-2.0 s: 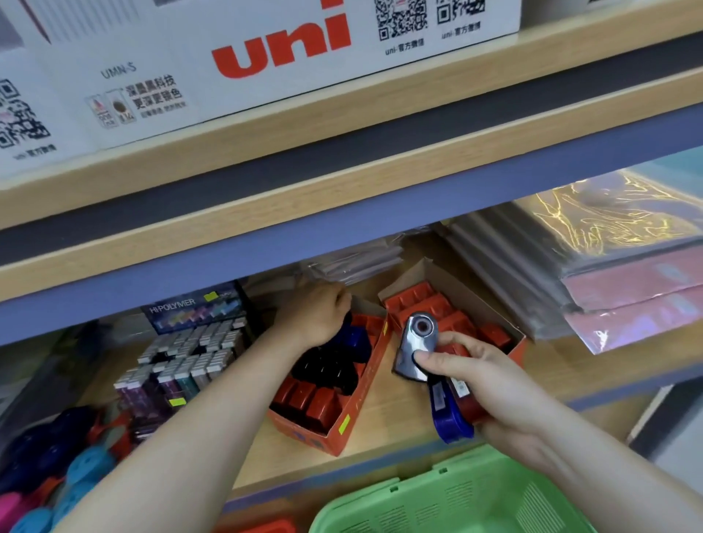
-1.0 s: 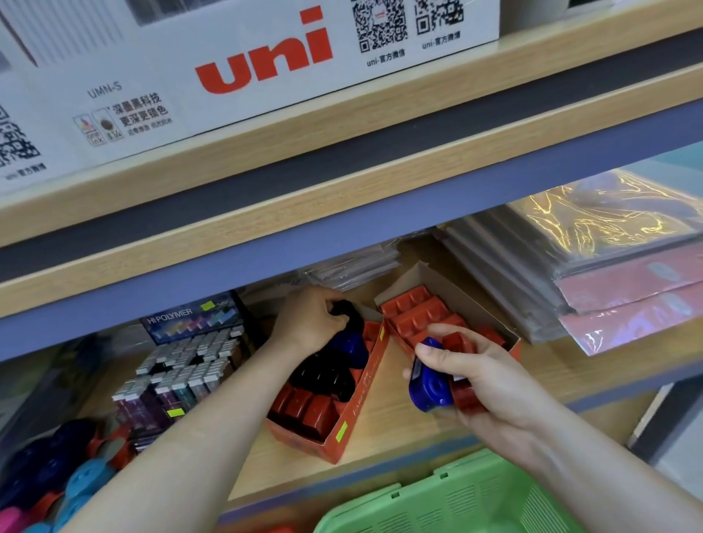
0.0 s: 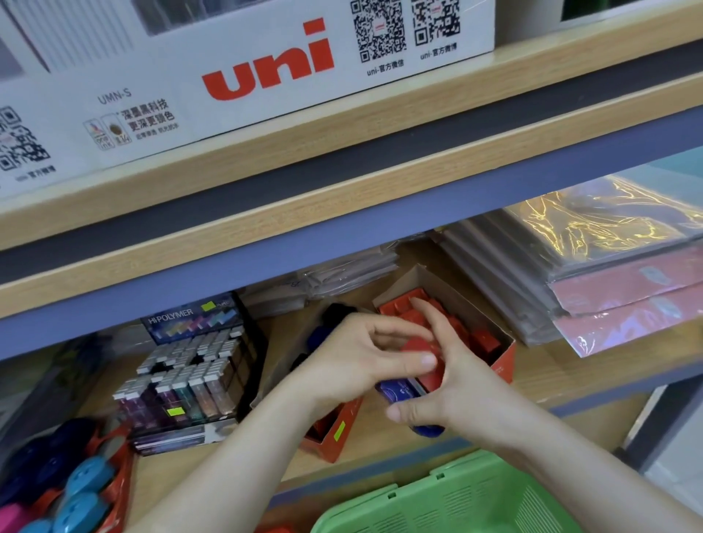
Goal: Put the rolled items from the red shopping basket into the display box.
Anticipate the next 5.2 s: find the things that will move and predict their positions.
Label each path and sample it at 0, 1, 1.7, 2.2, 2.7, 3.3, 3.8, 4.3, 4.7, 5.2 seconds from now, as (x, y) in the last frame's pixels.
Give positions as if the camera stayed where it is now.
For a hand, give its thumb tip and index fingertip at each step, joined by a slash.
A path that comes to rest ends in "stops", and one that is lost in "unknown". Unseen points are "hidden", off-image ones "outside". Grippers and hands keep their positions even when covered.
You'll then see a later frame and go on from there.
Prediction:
red pencil sharpener: (424, 360) (466, 352) stops
blue pencil sharpener: (406, 400) (517, 374) (433, 309) (459, 325) stops
left hand: (435, 359)/(436, 334) (488, 360)/(475, 343) (431, 300)/(414, 288) (469, 314)/(462, 309) (348, 433)/(376, 433) outside outside outside outside outside
right hand: (383, 418)/(409, 290) (514, 389)/(509, 368) (516, 348)/(501, 319) (494, 366)/(476, 333) (400, 435)/(380, 418) outside outside outside outside outside

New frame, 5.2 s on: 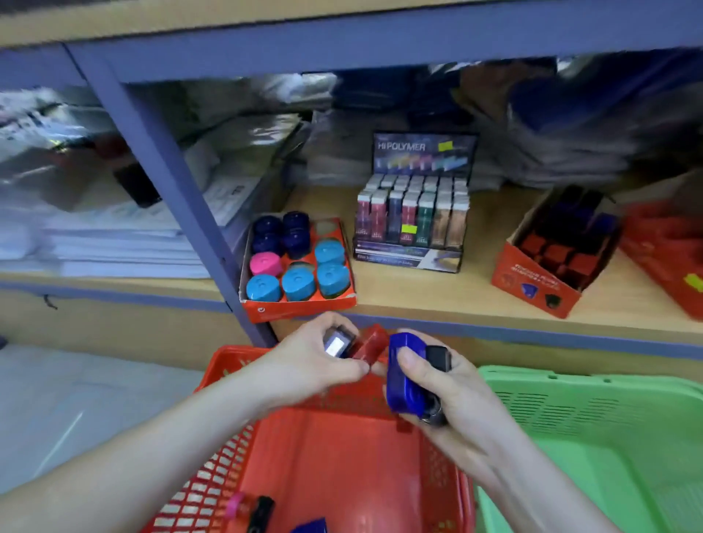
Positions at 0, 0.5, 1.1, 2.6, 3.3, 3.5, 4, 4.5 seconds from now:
black pencil sharpener: (338, 343) (515, 318) (675, 262) outside outside outside outside outside
red pencil sharpener: (369, 347) (555, 334) outside outside outside outside outside outside
blue pencil sharpener: (405, 374) outside outside outside outside outside outside outside
black pencil sharpener: (436, 374) outside outside outside outside outside outside outside
left hand: (372, 372)/(362, 341) (552, 368)/(555, 296) outside outside outside outside outside outside
right hand: (392, 359)/(388, 335) (595, 369)/(599, 323) outside outside outside outside outside outside

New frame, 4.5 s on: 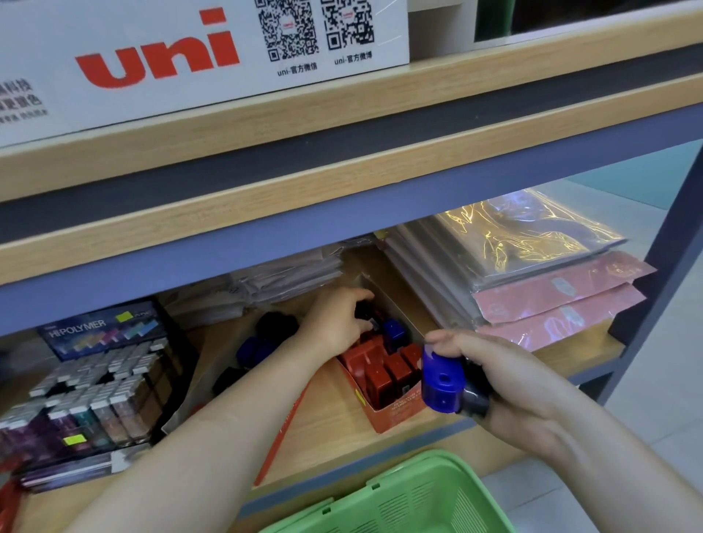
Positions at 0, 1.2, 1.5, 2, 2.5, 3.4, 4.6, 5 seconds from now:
blue pencil sharpener: (442, 378) (366, 334) (376, 332) (377, 337) stops
black pencil sharpener: (475, 392) (462, 337) (452, 339) (418, 359) (341, 300) (363, 322) stops
left hand: (372, 320)/(373, 288) (373, 335)/(364, 307) (396, 340)/(381, 317) (397, 327)/(409, 320) (337, 289)/(343, 275) (196, 500)/(237, 490) outside outside
right hand: (430, 350)/(418, 340) (450, 323)/(453, 303) (443, 324)/(442, 312) (415, 338)/(408, 322) (423, 359)/(416, 326) (265, 489)/(239, 460) outside outside

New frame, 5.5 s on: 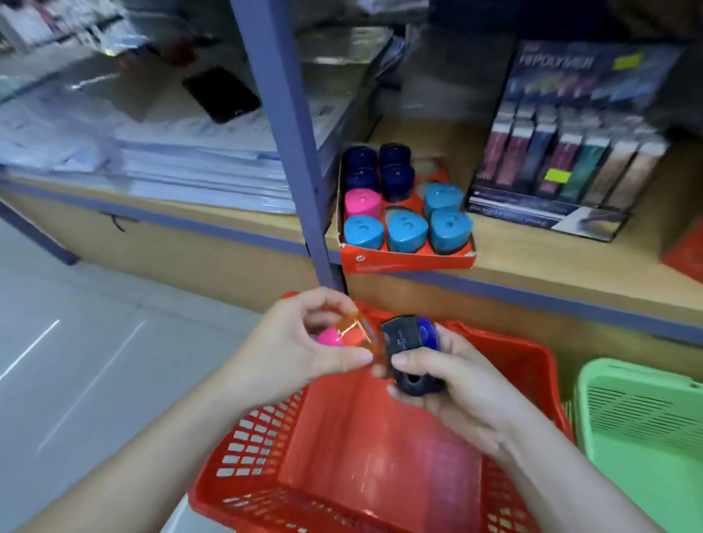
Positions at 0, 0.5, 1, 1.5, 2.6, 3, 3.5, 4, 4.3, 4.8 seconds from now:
black pencil sharpener: (409, 354) (497, 250) (499, 254) (492, 253) outside outside outside outside outside hidden
blue pencil sharpener: (427, 339) (520, 240) (522, 245) (519, 248) outside outside outside outside outside outside
pink-capped sharpener: (343, 335) (397, 172) (397, 200) (402, 202) (397, 180) stops
left hand: (372, 366)/(357, 317) (416, 184)/(406, 146) (415, 189)/(413, 176) (410, 185)/(403, 190) outside outside outside outside outside outside
right hand: (391, 369)/(379, 338) (468, 269)/(480, 237) (468, 272)/(475, 232) (460, 263)/(470, 239) outside outside outside outside outside outside

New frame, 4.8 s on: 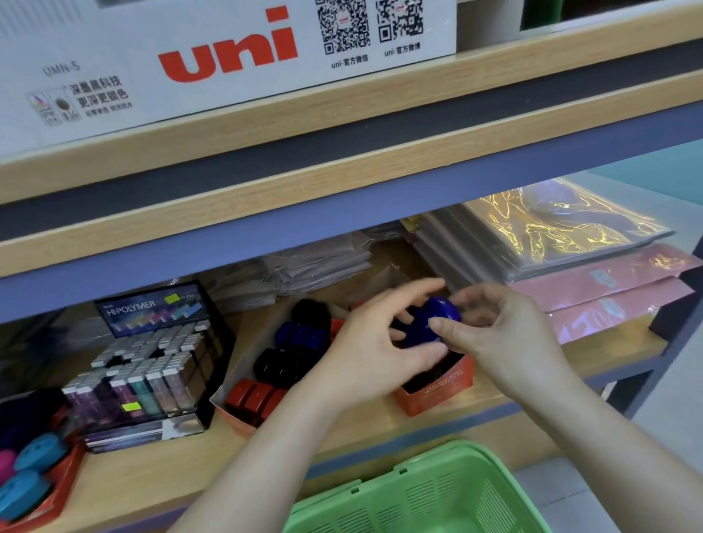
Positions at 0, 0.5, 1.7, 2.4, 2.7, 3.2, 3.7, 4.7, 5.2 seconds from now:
blue pencil sharpener: (431, 323) (386, 336) hidden hidden hidden hidden hidden (371, 333) (371, 333)
red pencil sharpener: hidden hidden outside outside outside (365, 371) (354, 344) (384, 277) (393, 283)
red cardboard display box: (423, 357) (423, 357) (423, 357) (423, 357) (423, 357) (423, 357) (423, 357) (409, 346) (405, 344)
left hand: (440, 346)/(450, 285) (393, 346)/(390, 326) outside outside outside (279, 441)/(263, 376) (339, 377)/(342, 322) (393, 282)/(387, 268) (391, 276)/(391, 285)
right hand: (428, 319)/(446, 301) (445, 366)/(438, 322) outside outside outside (340, 385)/(341, 367) (357, 357)/(348, 313) (437, 366)/(431, 317) (434, 359)/(428, 315)

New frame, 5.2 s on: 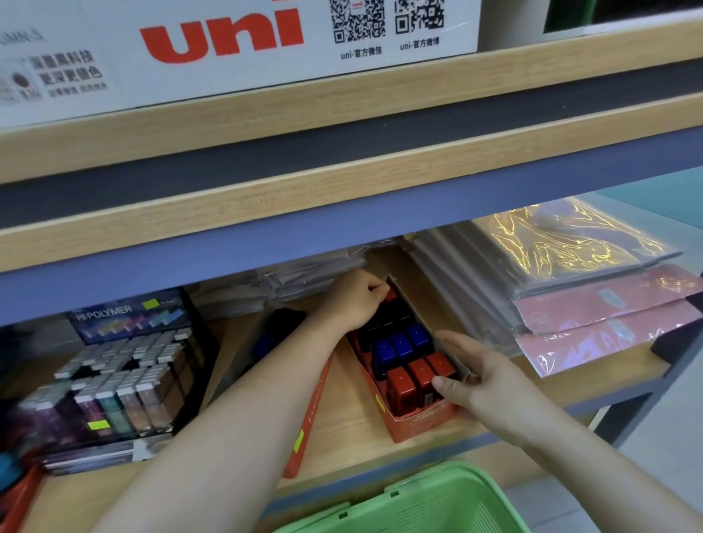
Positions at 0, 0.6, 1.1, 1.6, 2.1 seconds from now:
red pencil sharpener: (388, 293) (368, 289) stops
red cardboard display box: (280, 379) (273, 393) (293, 386) (293, 386) (287, 380)
red cardboard display box: (402, 360) (382, 365) (361, 359) (343, 368) (343, 368)
Hi-Polymer eraser display: (123, 384) (123, 384) (123, 384) (124, 385) (139, 410)
left hand: (388, 287)/(388, 296) (268, 436)/(244, 391) (216, 438)/(205, 408) (149, 459)/(151, 434) (171, 505)/(179, 463)
right hand: (433, 379)/(429, 332) (408, 391)/(404, 342) (366, 413)/(376, 351) (346, 442)/(330, 381) (284, 477)/(251, 435)

